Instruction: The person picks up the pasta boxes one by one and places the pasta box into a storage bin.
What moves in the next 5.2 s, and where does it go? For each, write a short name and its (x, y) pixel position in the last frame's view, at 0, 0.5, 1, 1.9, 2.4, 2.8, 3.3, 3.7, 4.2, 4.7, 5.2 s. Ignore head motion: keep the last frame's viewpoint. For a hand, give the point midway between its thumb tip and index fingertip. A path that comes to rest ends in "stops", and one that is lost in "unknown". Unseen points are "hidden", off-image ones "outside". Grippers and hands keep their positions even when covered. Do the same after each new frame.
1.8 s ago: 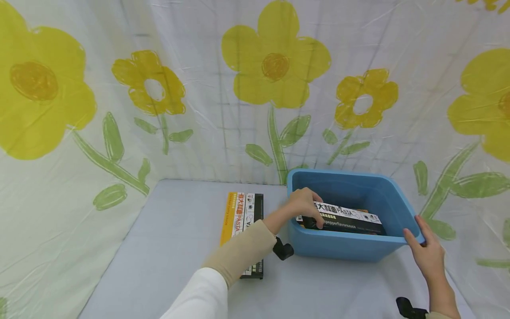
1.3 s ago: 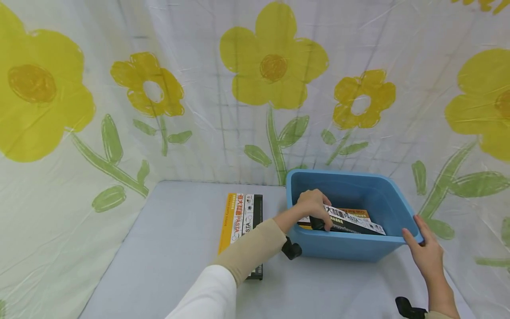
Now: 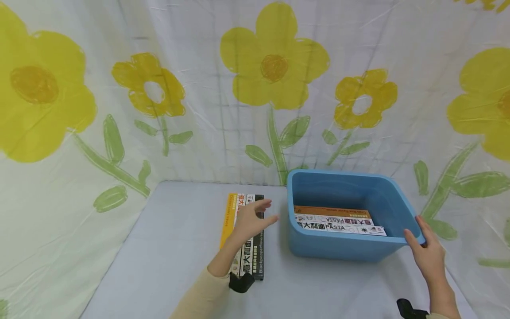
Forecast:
yellow and white pasta box: (229, 231) (229, 231) (229, 231) (230, 233) (225, 232) (225, 232) (222, 233) (225, 225) (233, 212) (243, 197) (274, 187)
left hand: (272, 209) (232, 240) (223, 266) (224, 263) (213, 259) (213, 258) (206, 257) (208, 249) (215, 238) (223, 223) (246, 207)

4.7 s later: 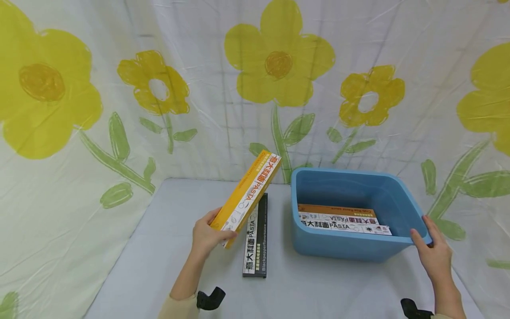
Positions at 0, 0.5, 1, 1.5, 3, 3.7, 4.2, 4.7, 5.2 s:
yellow and white pasta box: (246, 194) (277, 185) (316, 185) (331, 191) (340, 206) (343, 208) stops
left hand: (226, 220) (249, 205) (284, 197) (302, 195) (327, 201) (322, 210) (324, 201) (284, 191) (252, 222)

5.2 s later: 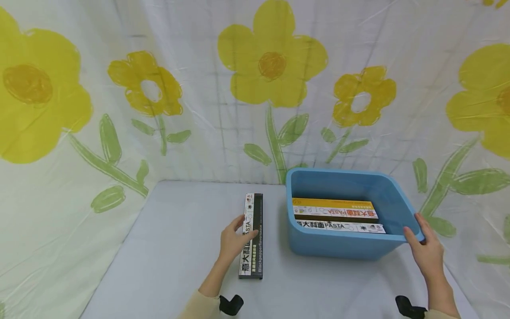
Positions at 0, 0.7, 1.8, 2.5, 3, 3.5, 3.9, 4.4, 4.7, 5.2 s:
black and white pasta box: (253, 236) (252, 235) (253, 234) (243, 238) (240, 225) (248, 213) (264, 203) (293, 201) (312, 200) (329, 202)
left hand: (247, 223) (248, 247) (249, 259) (234, 264) (231, 253) (235, 243) (245, 233) (265, 223) (277, 216) (295, 210)

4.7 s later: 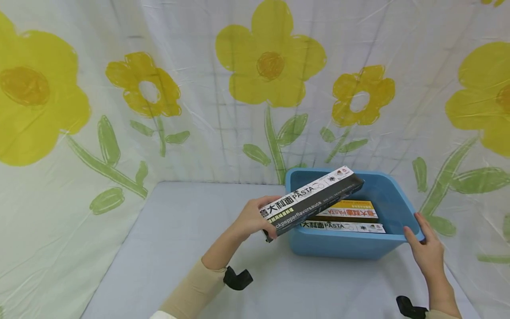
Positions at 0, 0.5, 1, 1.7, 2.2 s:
black and white pasta box: (312, 200) (328, 202) (339, 204) (343, 216) (349, 219)
left hand: (277, 217) (294, 210) (310, 205) (321, 213) (326, 216)

